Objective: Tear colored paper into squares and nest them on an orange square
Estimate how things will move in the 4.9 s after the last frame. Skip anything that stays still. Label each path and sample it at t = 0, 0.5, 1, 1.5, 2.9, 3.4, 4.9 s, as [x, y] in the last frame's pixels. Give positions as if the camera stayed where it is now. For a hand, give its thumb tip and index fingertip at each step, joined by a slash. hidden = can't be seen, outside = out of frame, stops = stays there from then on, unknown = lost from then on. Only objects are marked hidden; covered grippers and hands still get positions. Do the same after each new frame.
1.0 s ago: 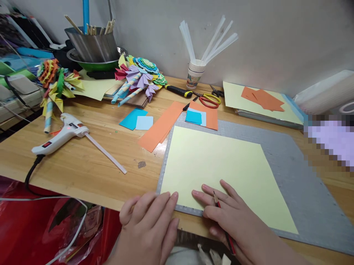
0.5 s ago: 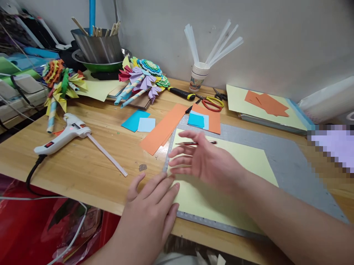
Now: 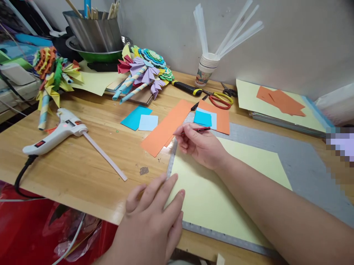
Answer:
red pencil: [198, 129] [191, 153] [189, 155] [188, 155] [251, 254] [247, 251] outside
left hand: [183, 211]/[185, 195] [180, 209]/[184, 196] [180, 210]/[184, 197] [180, 209]/[184, 197] [194, 215]/[208, 220] [194, 216]/[208, 219] [171, 209]/[173, 193]
right hand: [188, 122]/[179, 133] [172, 153]/[191, 158] [177, 157]/[192, 158] [175, 155]/[192, 158] [228, 241]/[237, 251] [228, 240]/[235, 249] outside/[300, 254]

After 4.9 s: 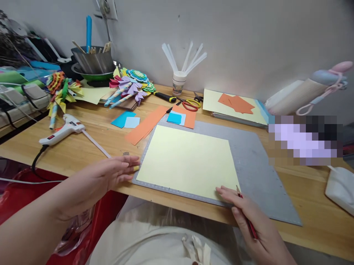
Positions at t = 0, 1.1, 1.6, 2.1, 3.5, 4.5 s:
large pale yellow paper sheet: [191, 160] [191, 159] [199, 156] [250, 104] [210, 158] [211, 147]
red pencil: [246, 213] [245, 216] [252, 214] [290, 203] [254, 146] [254, 146]
left hand: [131, 160]/[140, 161] [151, 151]/[164, 155] [184, 144]/[182, 140] unknown
right hand: [232, 212]/[220, 195] [234, 211]/[221, 200] [239, 208]/[224, 193] [277, 192]/[268, 182] [261, 159]/[250, 144] [198, 173]/[185, 163]

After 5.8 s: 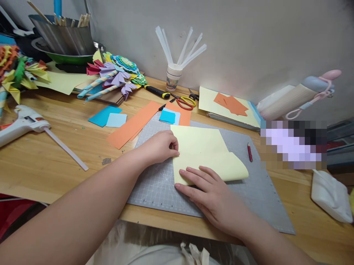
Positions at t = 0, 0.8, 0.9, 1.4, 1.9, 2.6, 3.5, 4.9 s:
left hand: [178, 153]/[176, 153] [178, 153]/[175, 153] [178, 153]/[175, 153] [174, 145]/[175, 147] [178, 156]/[177, 150] [180, 159]/[177, 150] [180, 158]/[177, 149] [207, 200]/[210, 188]
right hand: [194, 196]/[176, 188] [194, 195]/[177, 188] [195, 195]/[177, 188] [194, 195]/[176, 188] [194, 195]/[176, 188] [183, 204]/[176, 185] [252, 190]/[242, 185] unknown

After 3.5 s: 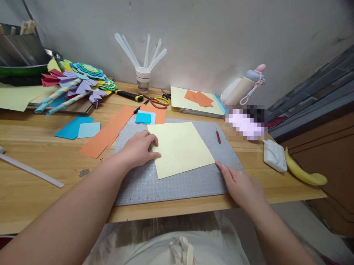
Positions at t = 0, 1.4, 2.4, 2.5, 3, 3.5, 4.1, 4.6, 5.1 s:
large pale yellow paper sheet: [180, 149] [182, 145] [183, 146] [183, 145] [180, 146] [182, 147] [195, 85] [175, 146] [183, 172]
left hand: [160, 154]/[156, 147] [186, 183]/[188, 173] [171, 182]/[175, 175] [171, 181]/[175, 174] [170, 181]/[175, 174] [179, 157]/[169, 144] [181, 121]/[175, 121] [194, 180]/[187, 171] [141, 187]/[163, 179]

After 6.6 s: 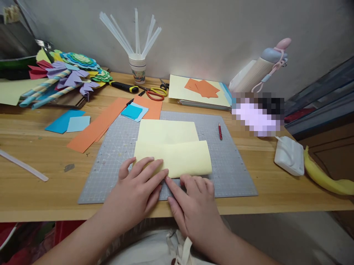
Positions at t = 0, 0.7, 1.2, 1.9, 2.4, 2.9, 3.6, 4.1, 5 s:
large pale yellow paper sheet: [171, 149] [169, 149] [170, 149] [168, 149] [170, 153] [185, 175] [179, 166] [175, 167] [176, 168]
left hand: [160, 183]/[168, 174] [184, 192]/[187, 179] [150, 191]/[152, 182] [127, 185]/[129, 187] [158, 168]/[153, 156] [161, 235]/[174, 237] [112, 145]/[128, 152] [148, 139]/[155, 134] [147, 137]/[154, 128]
right hand: [172, 198]/[167, 179] [217, 190]/[206, 178] [216, 191]/[205, 179] [221, 190]/[210, 185] [173, 130]/[169, 117] [165, 132]/[164, 124] [180, 133]/[188, 135] [204, 131]/[206, 131] [211, 135]/[215, 133]

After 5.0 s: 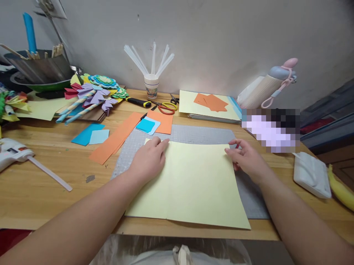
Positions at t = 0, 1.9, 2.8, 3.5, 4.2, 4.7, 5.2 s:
large pale yellow paper sheet: [189, 183] [201, 175] [222, 176] [202, 184] [169, 198] [151, 205] [149, 201]
red pencil: [235, 149] [235, 149] [235, 149] [235, 149] [242, 151] [245, 149] hidden
pale yellow paper strip: hidden [159, 165] [157, 177] [201, 128] [196, 139] stops
left hand: [162, 150]/[167, 141] [160, 174]/[161, 157] [165, 226]/[163, 179] [201, 150]/[212, 142] [132, 208]/[152, 198] [106, 250]/[130, 233] [115, 242]/[130, 228]
right hand: [223, 150]/[227, 147] [235, 180]/[237, 164] [254, 183]/[256, 171] unknown

